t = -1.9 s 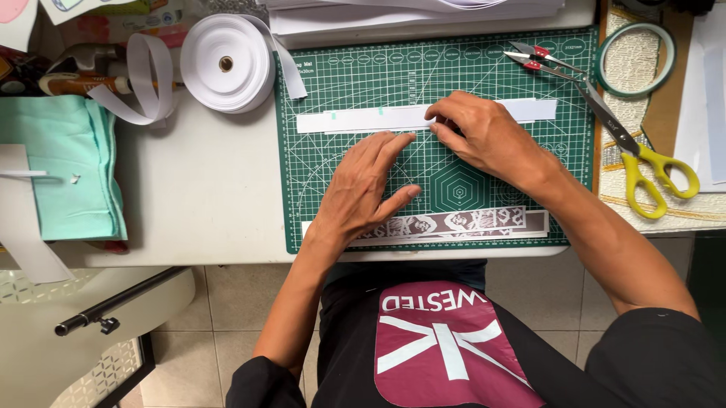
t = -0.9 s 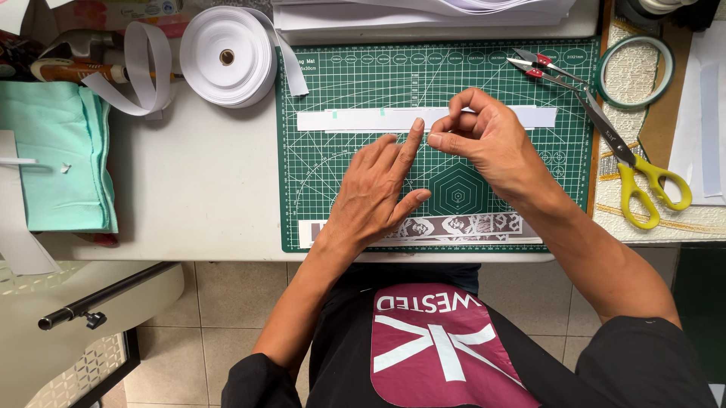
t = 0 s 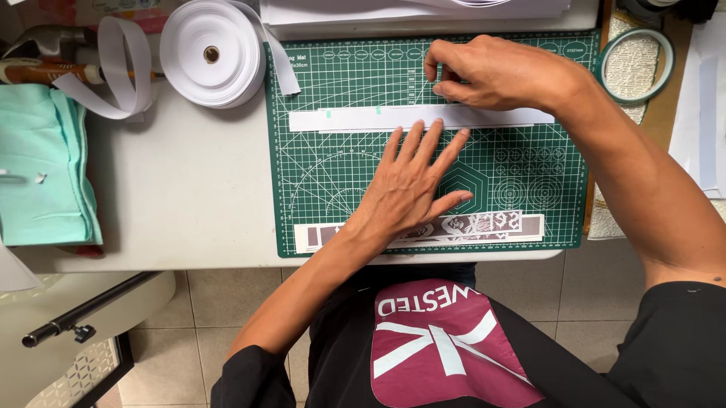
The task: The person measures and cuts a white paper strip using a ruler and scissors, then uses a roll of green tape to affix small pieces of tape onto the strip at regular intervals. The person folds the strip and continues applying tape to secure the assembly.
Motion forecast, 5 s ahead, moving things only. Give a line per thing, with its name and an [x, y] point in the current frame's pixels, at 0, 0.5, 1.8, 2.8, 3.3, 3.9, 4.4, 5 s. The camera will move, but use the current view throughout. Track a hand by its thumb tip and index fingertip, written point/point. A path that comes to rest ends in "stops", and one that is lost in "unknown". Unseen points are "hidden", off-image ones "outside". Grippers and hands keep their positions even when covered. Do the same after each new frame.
small green tape piece: [434, 95] hidden hidden [433, 110] [433, 111] [433, 109] hidden hidden
left hand: [472, 197]/[464, 129] [476, 195]/[465, 126] [480, 201]/[461, 127] [488, 213]/[464, 127] [488, 214]/[462, 126] [487, 212]/[460, 123] [485, 204]/[459, 120] [471, 181]/[447, 113]
right hand: [440, 89]/[438, 71] [427, 91]/[425, 80] [420, 94]/[422, 84] [437, 109]/[443, 83] [438, 108]/[444, 80] [439, 108]/[447, 81] [439, 90]/[443, 72] [470, 133]/[462, 114]

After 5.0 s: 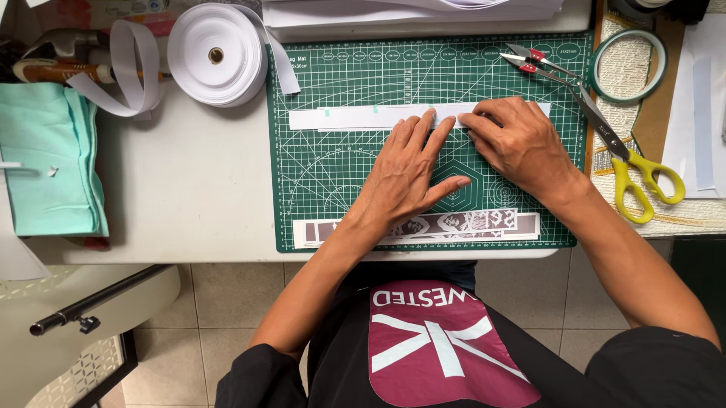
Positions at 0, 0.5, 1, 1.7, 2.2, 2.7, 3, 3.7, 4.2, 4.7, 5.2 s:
small green tape piece: hidden hidden [459, 156] [469, 170] [568, 93] [510, 99] [517, 98] [550, 108] [532, 112] stops
left hand: [472, 184]/[448, 117] [439, 191]/[444, 136] [415, 259]/[436, 161] [448, 259]/[459, 173] [477, 192]/[460, 145] [511, 188]/[481, 130] [514, 179]/[477, 124] [528, 180]/[488, 130] [541, 187]/[505, 124] [542, 195]/[511, 123] [543, 190]/[519, 118]
right hand: [471, 136]/[463, 117] [468, 144]/[466, 117] [469, 158]/[458, 142] [469, 186]/[470, 171] [569, 105]/[569, 96] [521, 97]/[522, 93] [524, 96]/[528, 89] [556, 104]/[555, 100] [535, 109]/[540, 99] stops

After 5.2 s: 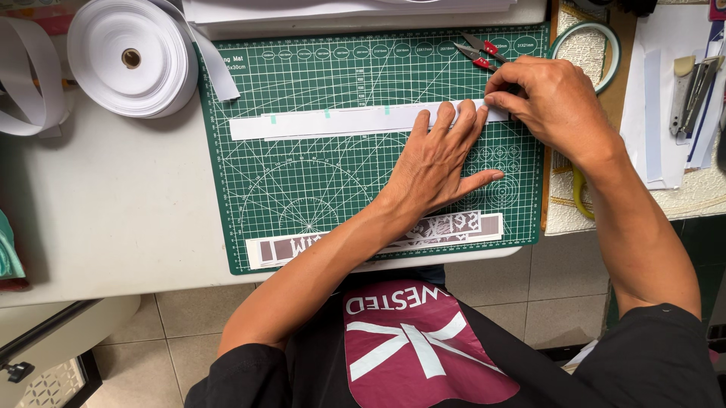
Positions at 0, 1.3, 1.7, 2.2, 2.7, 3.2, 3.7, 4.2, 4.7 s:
left hand: [502, 178]/[476, 106] [506, 176]/[478, 107] [507, 177]/[478, 105] [505, 174]/[477, 104] [505, 172]/[477, 104] [506, 169]/[477, 99] [506, 174]/[478, 103] [489, 131]/[469, 101] outside
right hand: [489, 101]/[493, 88] [492, 99]/[501, 90] [498, 103]/[507, 95] [495, 103]/[505, 94] [491, 99]/[504, 91] [496, 97]/[494, 83] [494, 95]/[497, 80] [490, 115]/[487, 98] [485, 109]/[485, 91]

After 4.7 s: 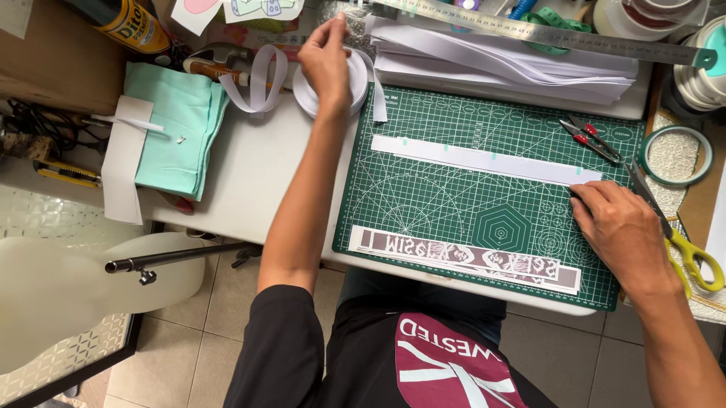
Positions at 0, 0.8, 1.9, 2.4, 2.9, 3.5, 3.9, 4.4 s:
small green tape piece: hidden hidden hidden [403, 179] [412, 176] [426, 179] stops
left hand: [338, 7]/[344, 10] [328, 3]/[337, 9] [346, 15]/[356, 21] [391, 192]/[403, 185] [404, 193]/[412, 180] [419, 196]/[427, 184] [417, 195]/[423, 183] [415, 192]/[426, 183]
right hand: [575, 203]/[576, 188] [573, 206]/[574, 192] [576, 206]/[577, 192] [547, 196]/[549, 182] [425, 153]/[425, 143] [439, 162]/[439, 150] [431, 161]/[429, 150] [430, 164]/[431, 147]

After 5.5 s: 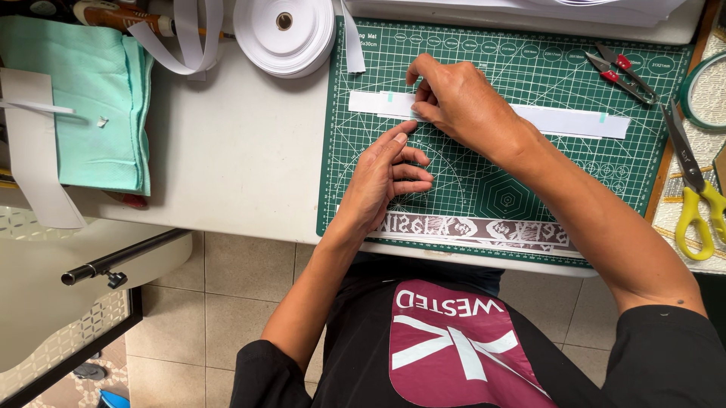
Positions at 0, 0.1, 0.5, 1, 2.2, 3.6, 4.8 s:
left hand: [401, 137]/[413, 123] [400, 136]/[414, 124] [399, 135]/[414, 124] [397, 133]/[415, 125] [388, 129]/[413, 125] [405, 142]/[400, 105] [426, 150]/[409, 103]
right hand: [413, 102]/[414, 80] [413, 102]/[413, 79] [412, 104]/[413, 81] [413, 105]/[414, 85] [413, 106]/[412, 89] [418, 102]/[422, 88] [541, 149]/[543, 131]

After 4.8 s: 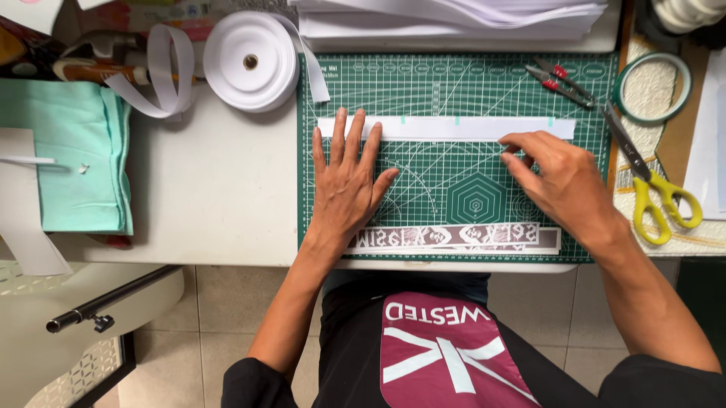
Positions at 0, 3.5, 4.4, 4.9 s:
left hand: [398, 169]/[378, 127] [341, 126]/[333, 105] [445, 180]/[463, 185] [453, 185]/[460, 189]

